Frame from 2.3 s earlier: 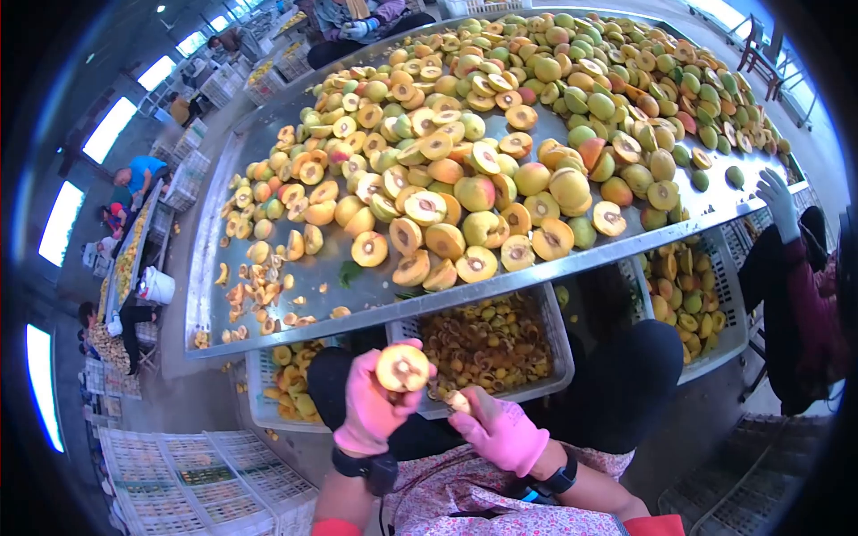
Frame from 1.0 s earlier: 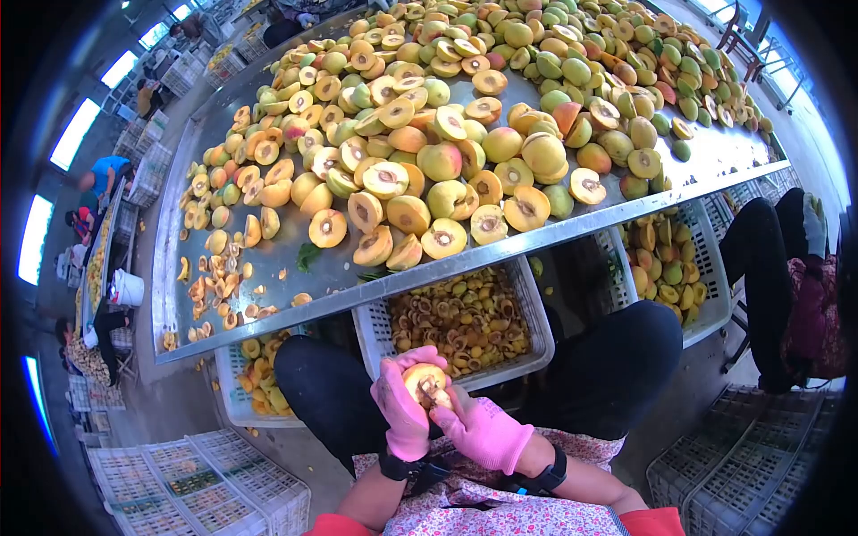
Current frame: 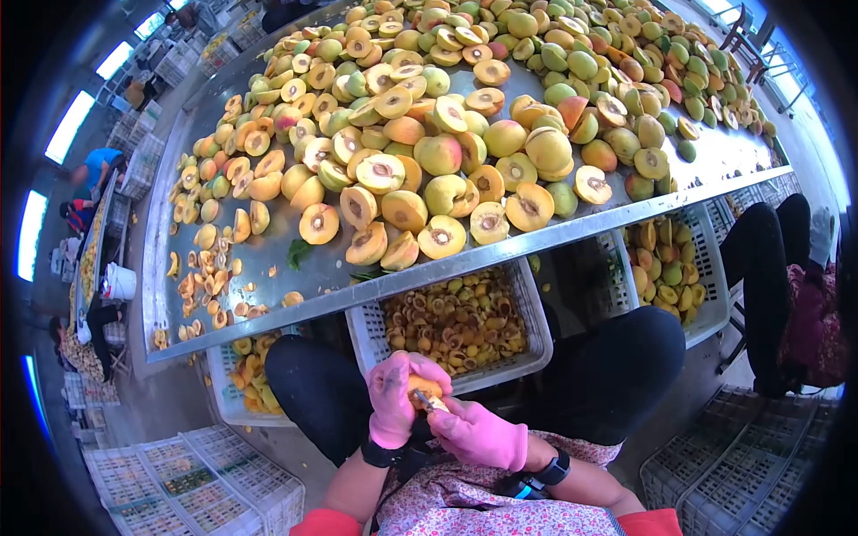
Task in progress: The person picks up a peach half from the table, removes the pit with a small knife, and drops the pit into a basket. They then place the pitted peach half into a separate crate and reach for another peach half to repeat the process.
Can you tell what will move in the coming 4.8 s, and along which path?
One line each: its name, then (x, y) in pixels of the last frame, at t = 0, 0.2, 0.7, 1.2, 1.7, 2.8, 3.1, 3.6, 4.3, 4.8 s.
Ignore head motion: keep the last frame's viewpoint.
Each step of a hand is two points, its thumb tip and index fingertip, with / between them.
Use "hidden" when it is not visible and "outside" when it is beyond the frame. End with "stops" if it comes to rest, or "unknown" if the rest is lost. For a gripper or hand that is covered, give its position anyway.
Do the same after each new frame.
small pitting knife: (430, 402) (431, 402) (435, 406) (434, 407) (476, 372) (426, 368) (416, 374) (424, 380) (428, 380) (431, 375)
yellow peach half: (424, 389) (427, 389) (435, 392) (432, 388) (387, 366) hidden hidden hidden hidden hidden
yellow peach half: (318, 224) (318, 224) (318, 224) (318, 224) (318, 224) (315, 259) (350, 322) (402, 365) (411, 369) (418, 362)
left hand: (402, 362)/(426, 376) (409, 358)/(428, 380) (428, 366)/(444, 387) (405, 354)/(438, 372) (341, 336)/(381, 338) (340, 259)/(304, 236) (332, 296)/(356, 294) (364, 345)/(399, 325) (373, 355)/(411, 344) (383, 349)/(410, 340)
right hand: (431, 414)/(434, 431) (430, 413)/(436, 430) (435, 417)/(446, 438) (435, 415)/(438, 437) (483, 357)/(466, 378) (426, 383)/(424, 394) (413, 397)/(417, 374) (417, 401)/(436, 390) (422, 398)/(432, 396) (426, 393)/(430, 391)

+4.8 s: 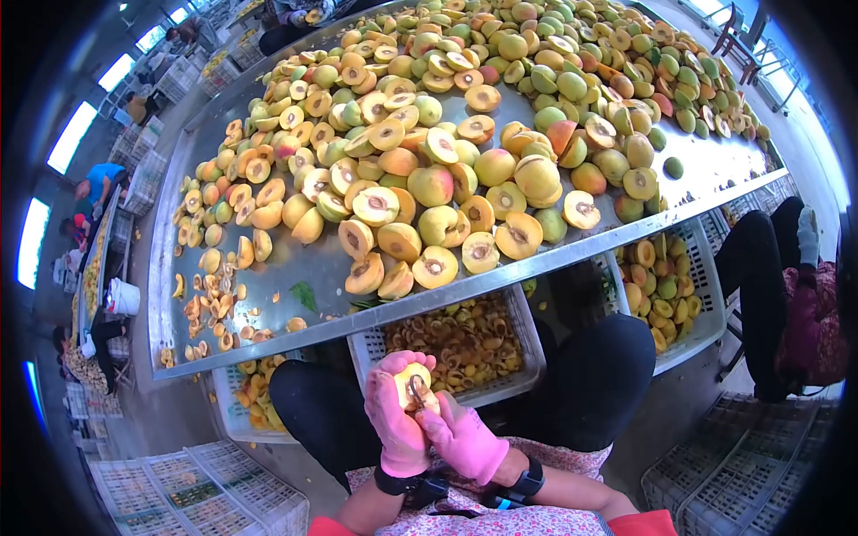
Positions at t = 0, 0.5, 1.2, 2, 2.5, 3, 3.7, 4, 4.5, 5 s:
small pitting knife: (426, 397) (423, 399) (418, 421) (458, 386) (450, 378) (427, 400) stops
yellow peach half: (413, 386) (412, 387) (418, 405) hidden hidden hidden hidden hidden hidden hidden
yellow peach half: (365, 275) (365, 275) (365, 275) (365, 275) (368, 270) (392, 371) (422, 393) (418, 396) (410, 387) (419, 394)
left hand: (380, 375)/(405, 366) (390, 369)/(407, 365) (408, 369)/(429, 404) (220, 388)/(215, 373) (383, 275)/(365, 277) (373, 355)/(383, 331) (395, 387)/(420, 373) (403, 397)/(415, 376) (385, 366)/(412, 361) (410, 395)/(414, 378)
right hand: (421, 414)/(426, 412) (418, 413)/(426, 411) (417, 431)/(425, 448) (462, 373)/(444, 395) (454, 386)/(439, 398) (427, 425)/(431, 396) (429, 424)/(441, 396) (427, 422)/(428, 409) (426, 419)/(440, 413) (428, 418)/(424, 435)

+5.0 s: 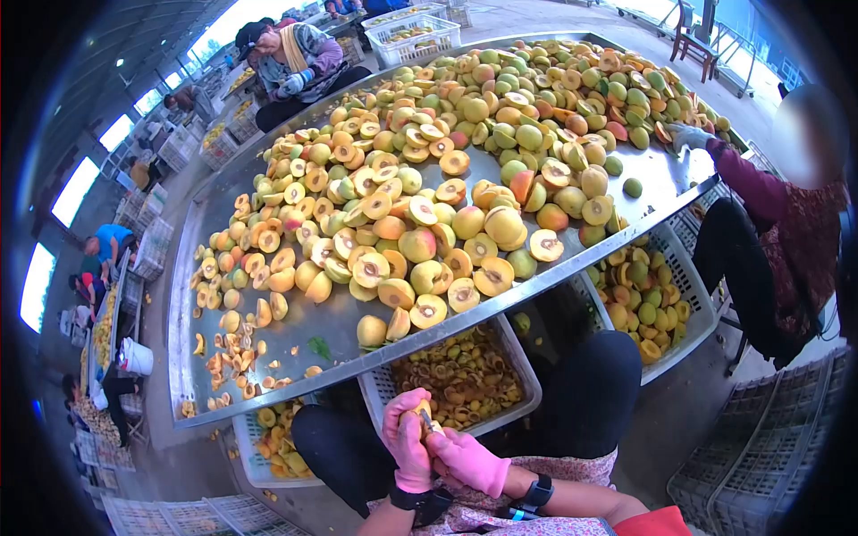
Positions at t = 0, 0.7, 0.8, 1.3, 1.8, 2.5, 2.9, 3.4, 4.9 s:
small pitting knife: (432, 425) (429, 435) (428, 433) (424, 437) (420, 445) (452, 415) (443, 420) (457, 414) (423, 433)
yellow peach half: (422, 415) (417, 423) (417, 423) (414, 423) (416, 433) (323, 443) hidden hidden hidden
yellow peach half: (371, 331) (371, 331) (371, 331) (371, 331) (371, 331) (371, 331) (371, 331) (371, 331) (410, 421)
left hand: (413, 414)/(416, 401) (395, 417)/(406, 406) (396, 420)/(405, 408) (391, 420)/(402, 412) (399, 411)/(419, 417) (292, 425)/(312, 423) (248, 451)/(260, 439) (320, 339)/(312, 325) (372, 417)/(402, 397)
right hand: (431, 435)/(431, 452) (423, 443)/(425, 448) (426, 443)/(426, 458) (417, 447)/(420, 461) (417, 457)/(422, 462) (452, 407)/(442, 426) (442, 410)/(435, 430) (457, 409)/(446, 429) (422, 449)/(428, 429)

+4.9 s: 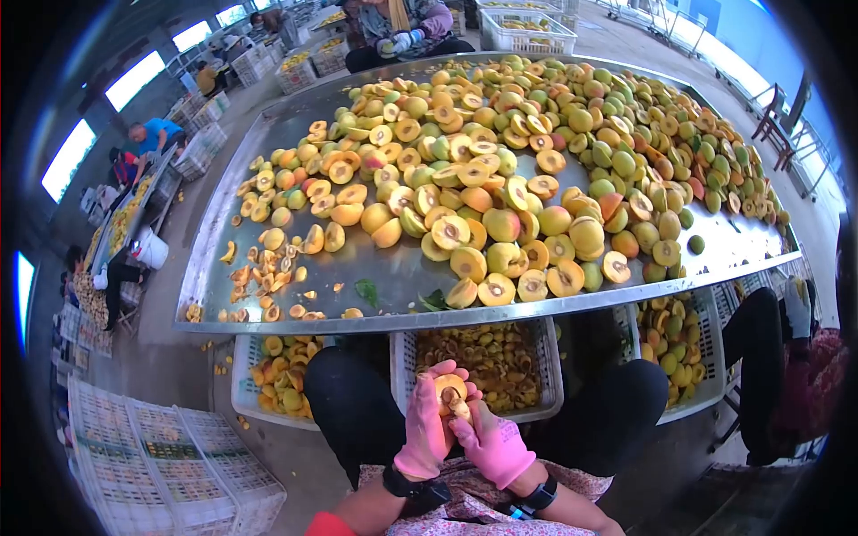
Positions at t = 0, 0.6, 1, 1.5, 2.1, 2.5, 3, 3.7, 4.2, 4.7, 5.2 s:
small pitting knife: (459, 407) (464, 406) (463, 411) (453, 419) (456, 406) (464, 398) (458, 407) (484, 401) (475, 400) (465, 399) (457, 404)
yellow peach half: (449, 393) (456, 390) (449, 404) (449, 402) (430, 385) (448, 389) (454, 395) (436, 374) (271, 399) hidden hidden
left hand: (420, 377)/(451, 366) (437, 372)/(460, 366) (445, 365)/(468, 390) (421, 362)/(464, 393) (407, 357)/(433, 364) (431, 372)/(448, 362) (434, 364)/(457, 378) (404, 343)/(439, 347) (261, 387)/(266, 382) (299, 373)/(275, 352) (308, 348)/(301, 337)
right hand: (455, 424)/(463, 405) (457, 424)/(472, 411) (461, 425)/(471, 413) (450, 431)/(458, 424) (452, 422)/(464, 419) (456, 413)/(471, 415) (454, 418)/(457, 418) (495, 399)/(475, 425) (484, 390)/(469, 409) (471, 390)/(459, 410) (460, 390)/(461, 419)

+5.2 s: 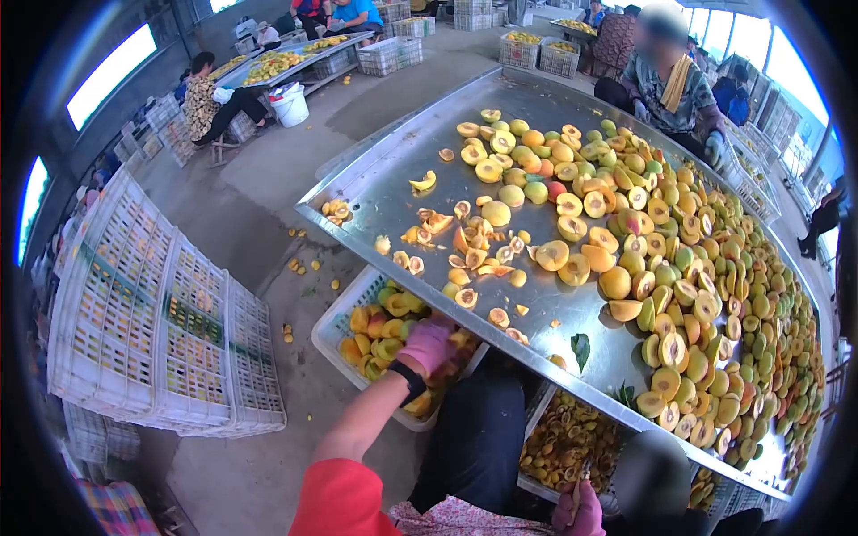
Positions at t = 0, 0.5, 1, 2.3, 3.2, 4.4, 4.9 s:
small pitting knife: (581, 486) (576, 489) (596, 486) (608, 501) (606, 498) (587, 509) (592, 512)
pale yellow peach half: (673, 350) (673, 350) (673, 350) (603, 484) (618, 486) (611, 500) (608, 500)
left hand: (454, 342)/(451, 325) (402, 302)/(400, 294) (587, 426)/(575, 425) (612, 454)/(621, 460) (622, 457)/(627, 468) (633, 468)/(618, 497) (635, 472)/(605, 504)
right hand: (589, 476)/(577, 501) (579, 481)/(563, 488) (600, 478)/(584, 486) (603, 516)/(598, 511) (604, 509)/(591, 503) (588, 520)/(571, 512) (593, 517)/(576, 534)

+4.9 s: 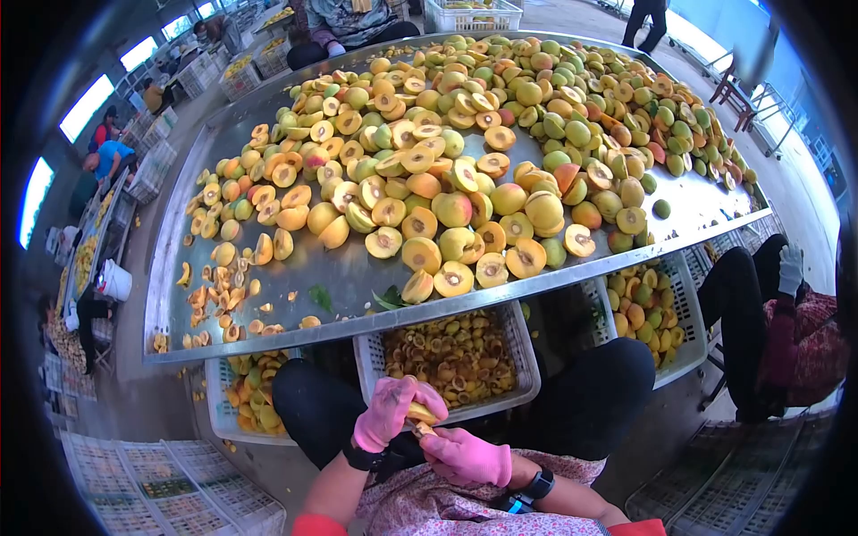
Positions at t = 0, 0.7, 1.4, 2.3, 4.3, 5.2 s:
small pitting knife: (424, 429) (420, 432) (439, 395) (387, 441) hidden (428, 402)
pale yellow peach half: (420, 411) (412, 416) (330, 410) (339, 412) hidden hidden
yellow peach half: (421, 255) (421, 255) (421, 255) (421, 255) hidden (414, 386)
left hand: (405, 373)/(431, 414) (390, 377)/(431, 415) (356, 408)/(339, 382) (315, 401)/(347, 388) unknown
right hand: (423, 436)/(432, 458) (427, 440)/(437, 462) (445, 405)/(437, 419) (388, 454)/(388, 459) unknown

